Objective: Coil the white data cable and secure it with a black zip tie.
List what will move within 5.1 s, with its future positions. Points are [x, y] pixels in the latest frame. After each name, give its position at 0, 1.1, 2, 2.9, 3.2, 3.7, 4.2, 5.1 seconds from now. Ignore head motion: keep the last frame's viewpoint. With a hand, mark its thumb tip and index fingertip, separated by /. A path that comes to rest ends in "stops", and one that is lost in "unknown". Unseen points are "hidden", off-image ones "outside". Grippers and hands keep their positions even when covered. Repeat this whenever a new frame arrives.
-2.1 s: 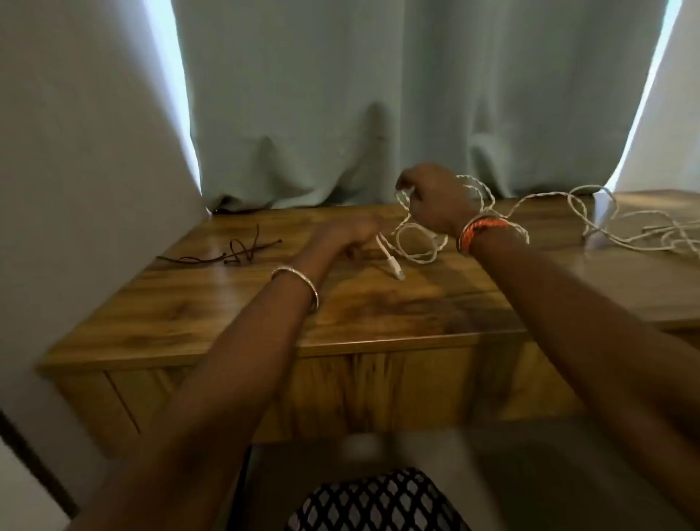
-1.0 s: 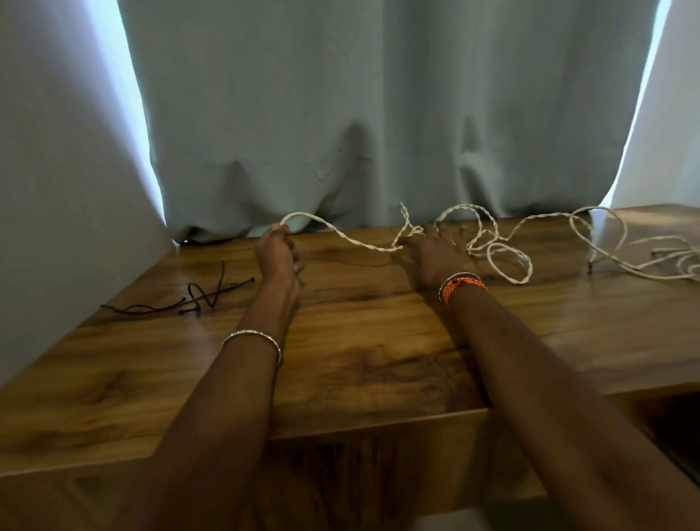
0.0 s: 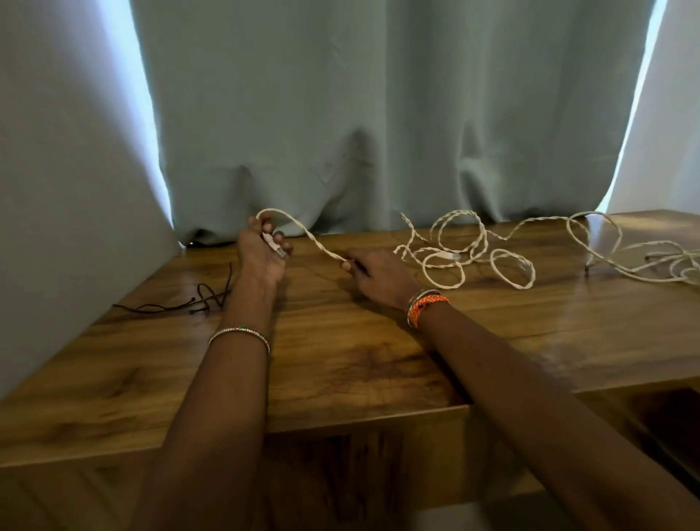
white twisted data cable: [334, 255] [340, 284] [352, 225] [343, 296] [358, 305] [389, 208] [383, 215] [366, 247]
long white cable: [596, 243] [596, 243] [596, 243] [596, 243] [596, 243] [596, 243] [596, 243] [620, 246]
left hand: [258, 221]/[268, 219] [335, 231]/[334, 241] [357, 212]/[353, 229] [336, 223]/[340, 233] [362, 266]/[364, 279] [401, 222]/[405, 252] [391, 220]/[388, 238] [293, 231]/[291, 235]
right hand: [347, 262]/[344, 267] [353, 277]/[360, 284] [353, 213]/[344, 218] [352, 308]/[357, 305] [387, 306]/[385, 293] [420, 164]/[423, 170] [408, 212]/[393, 203] [488, 243]/[519, 213]

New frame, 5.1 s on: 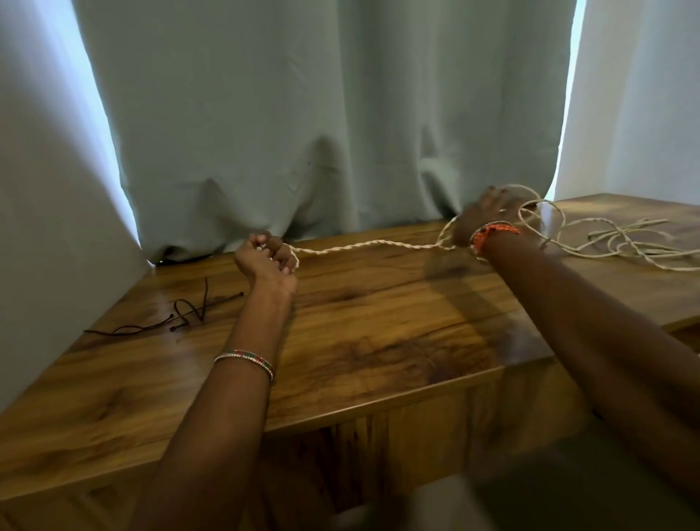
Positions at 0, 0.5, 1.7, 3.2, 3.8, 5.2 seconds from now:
white twisted data cable: [339, 249] [332, 262] [341, 279] [328, 228] [344, 279] [313, 252]
long white cable: [558, 228] [553, 237] [553, 237] [553, 237] [556, 237] [624, 241]
left hand: [268, 239]/[266, 243] [309, 224]/[316, 239] [344, 249]/[353, 259] [301, 211]/[303, 234] [305, 233]/[305, 245] [227, 251]/[209, 234]
right hand: [451, 235]/[476, 206] [325, 233]/[307, 243] [338, 294]/[342, 286] [407, 241]/[396, 233] [454, 242]/[459, 234] [538, 188]/[560, 219]

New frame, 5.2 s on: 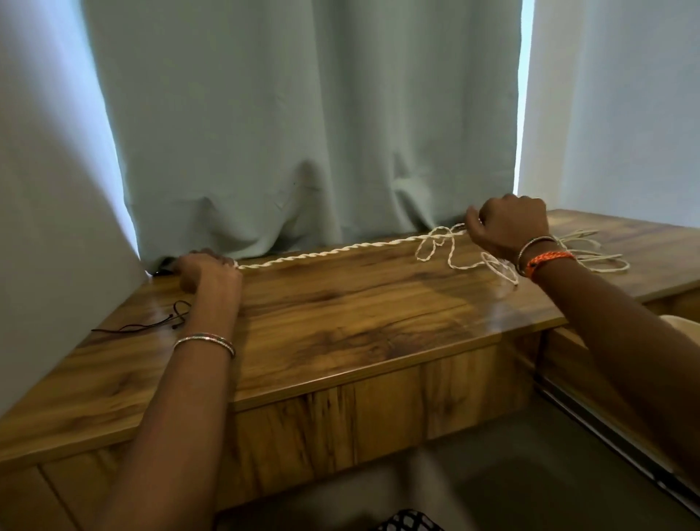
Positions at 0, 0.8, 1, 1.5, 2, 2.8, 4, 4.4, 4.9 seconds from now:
white twisted data cable: [295, 257] [377, 258] [359, 267] [293, 254] [343, 255] [329, 267] [318, 288] [331, 262] [334, 236]
left hand: [222, 256]/[206, 242] [362, 219]/[357, 242] [362, 248]/[356, 262] [224, 239]/[209, 249] [335, 247]/[325, 256] [310, 242]/[312, 260] [318, 250]/[323, 259] [321, 228]/[334, 266] [326, 210]/[327, 227]
right hand: [471, 203]/[493, 228] [378, 272]/[365, 276] [372, 257]/[361, 267] [414, 274]/[429, 283] [407, 238]/[421, 209] [360, 266]/[351, 260] [334, 289]/[336, 280] [333, 228]/[343, 228] [331, 226]/[337, 215]

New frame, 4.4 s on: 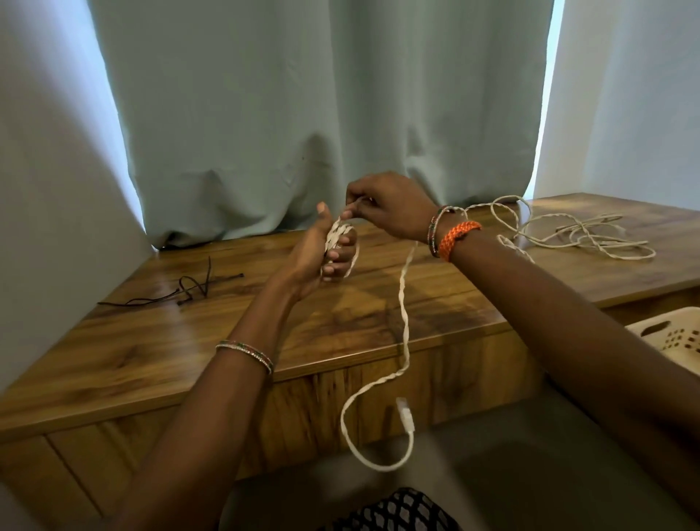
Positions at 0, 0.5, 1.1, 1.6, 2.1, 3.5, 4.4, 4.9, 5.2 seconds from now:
white twisted data cable: [340, 241] [344, 213] [315, 228] [312, 238] [311, 236] [331, 212] [311, 236] [309, 246] [308, 237]
left hand: [330, 205]/[343, 245] [336, 184]/[337, 202] [301, 194]/[311, 201] [314, 216]/[317, 229] [305, 208]/[312, 215] [328, 181]/[337, 191] [317, 220]/[322, 230] [316, 218]/[316, 235] [306, 212]/[304, 225]
right hand: [343, 205]/[353, 206] [340, 203]/[348, 192] [323, 262]/[315, 262] [319, 258]/[317, 265] [312, 272]/[321, 291] [351, 242]/[344, 232] [329, 223]/[328, 221] [322, 223]/[324, 223] [326, 236]/[327, 229]

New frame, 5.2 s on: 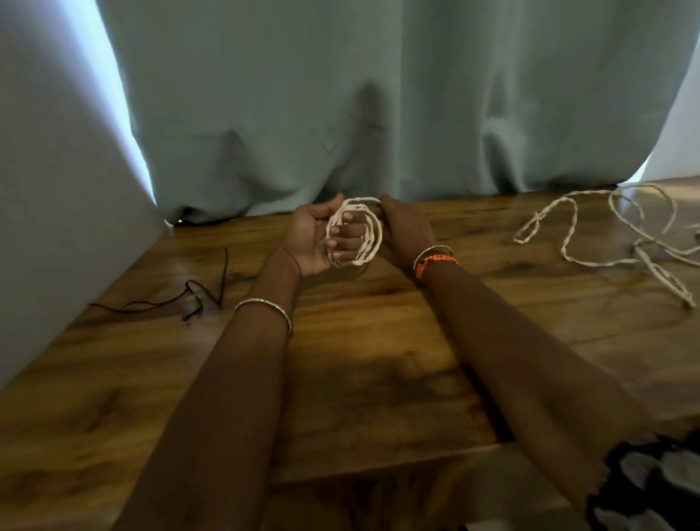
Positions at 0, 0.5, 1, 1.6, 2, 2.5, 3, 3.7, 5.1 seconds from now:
white twisted data cable: [354, 231] [347, 254] [347, 217] [322, 212] [314, 216] [333, 223] [348, 238] [353, 228] [374, 218]
left hand: [356, 200]/[353, 220] [350, 223]/[349, 240] [353, 186]/[353, 190] [326, 184]/[335, 192] [314, 185]/[313, 202] [343, 189]/[357, 208] [350, 194]/[339, 230] [339, 175]/[355, 199] [372, 186]/[376, 203]
right hand: [375, 227]/[377, 217] [393, 231]/[376, 224] [359, 233]/[355, 231] [326, 224]/[320, 221] [311, 252]/[317, 248] [316, 192]/[318, 192] [332, 186]/[347, 192] [350, 179]/[346, 197] [413, 173]/[411, 183]

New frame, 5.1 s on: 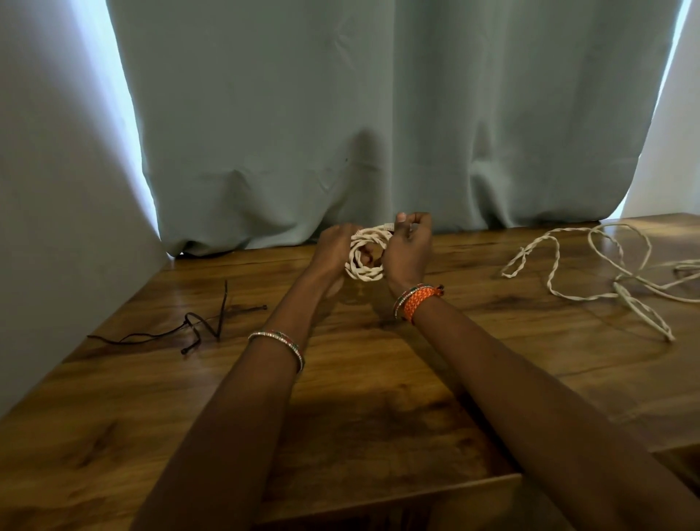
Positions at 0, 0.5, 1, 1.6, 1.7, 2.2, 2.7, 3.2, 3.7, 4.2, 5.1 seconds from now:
white twisted data cable: [369, 253] [360, 255] [360, 259] [360, 276] [359, 266] [385, 261] [380, 256] [374, 240] [375, 253] [367, 263] [108, 295]
left hand: [366, 224]/[370, 240] [341, 223]/[356, 244] [351, 240]/[370, 249] [350, 255]/[347, 263] [346, 248]/[344, 256] [374, 263]/[373, 267] [363, 224]/[386, 246] [361, 226]/[383, 243] [367, 229]/[385, 255] [359, 239]/[376, 253] [69, 268]/[89, 302]
right hand: [404, 212]/[403, 221] [366, 225]/[370, 231] [368, 225]/[372, 232] [353, 239]/[358, 243] [356, 236]/[363, 234] [392, 227]/[397, 232] [391, 222]/[398, 224] [386, 217]/[383, 230] [398, 223]/[380, 234] [393, 228]/[373, 242] [175, 302]/[209, 312]

